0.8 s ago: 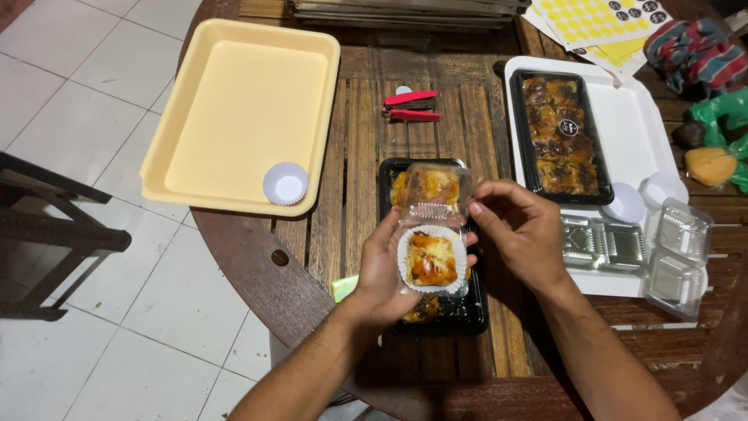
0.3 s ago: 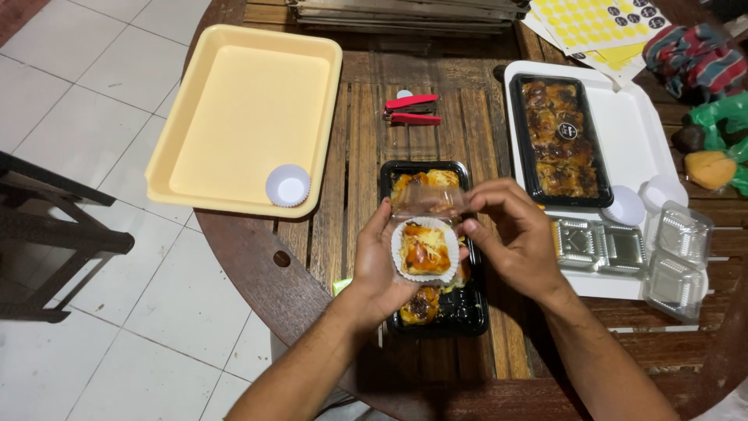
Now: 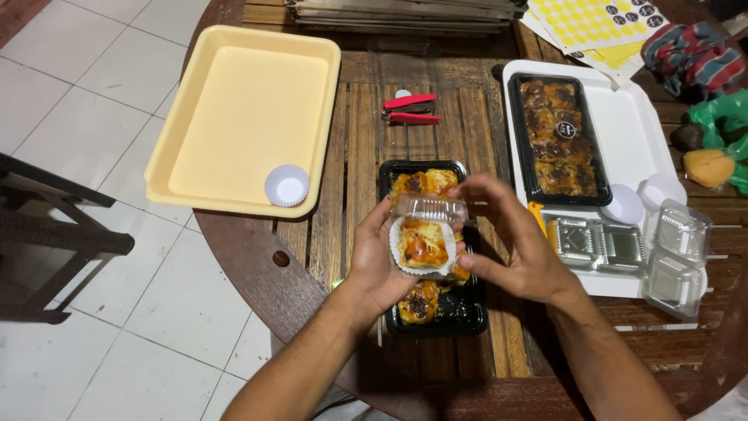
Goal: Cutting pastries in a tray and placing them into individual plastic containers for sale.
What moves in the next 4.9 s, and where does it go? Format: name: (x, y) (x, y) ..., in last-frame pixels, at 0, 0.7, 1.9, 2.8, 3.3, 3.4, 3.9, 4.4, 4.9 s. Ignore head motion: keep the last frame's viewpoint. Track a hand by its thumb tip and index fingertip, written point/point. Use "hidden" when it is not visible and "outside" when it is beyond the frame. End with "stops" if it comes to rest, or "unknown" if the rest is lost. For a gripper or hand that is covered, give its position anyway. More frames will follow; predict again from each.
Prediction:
clear plastic clamshell container: (424, 237) (418, 229) (415, 222) (414, 223) (421, 225) (421, 225) (421, 224) (418, 223) (415, 221)
pastry in white paper liner: (422, 244) (419, 238) (419, 237) (419, 236) (428, 238) (427, 238) (431, 235) (425, 234) (418, 229)
left hand: (392, 201)/(430, 203) (371, 198)/(428, 195) (391, 208)/(434, 196) (386, 209)/(420, 197) (399, 217)/(427, 203) (395, 223)/(425, 202) (403, 216)/(425, 204) (383, 200)/(420, 198) (377, 199)/(419, 190)
right hand: (454, 259)/(461, 182) (456, 233)/(462, 201) (448, 246)/(443, 205) (441, 270)/(436, 196) (431, 270)/(435, 210) (430, 270)/(437, 211) (431, 282)/(441, 192) (426, 273)/(433, 190) (436, 265)/(451, 186)

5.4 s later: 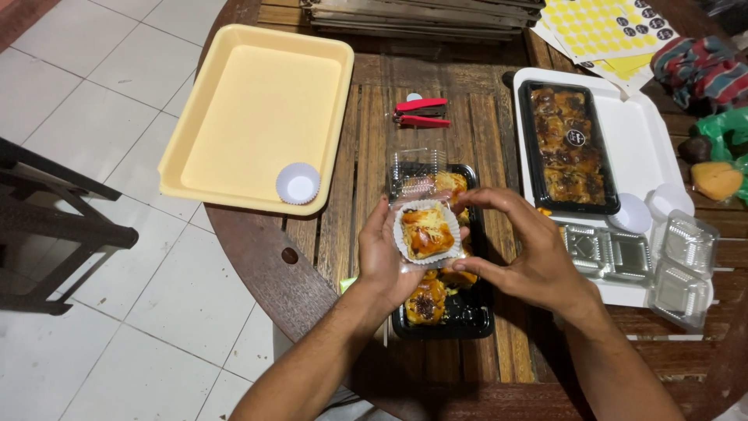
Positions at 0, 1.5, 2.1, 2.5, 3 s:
clear plastic clamshell container: (424, 223) (422, 229) (425, 233) (431, 228) (440, 228)
pastry in white paper liner: (427, 232) (423, 229) (427, 233) (432, 230) (441, 228)
left hand: (385, 197)/(435, 191) (385, 201)/(430, 188) (409, 196)/(431, 195) (427, 214)/(438, 201) (454, 272)/(424, 196)
right hand: (454, 271)/(469, 200) (452, 256)/(446, 256) (447, 261)/(445, 257) (466, 254)/(457, 254) (485, 255)/(473, 254)

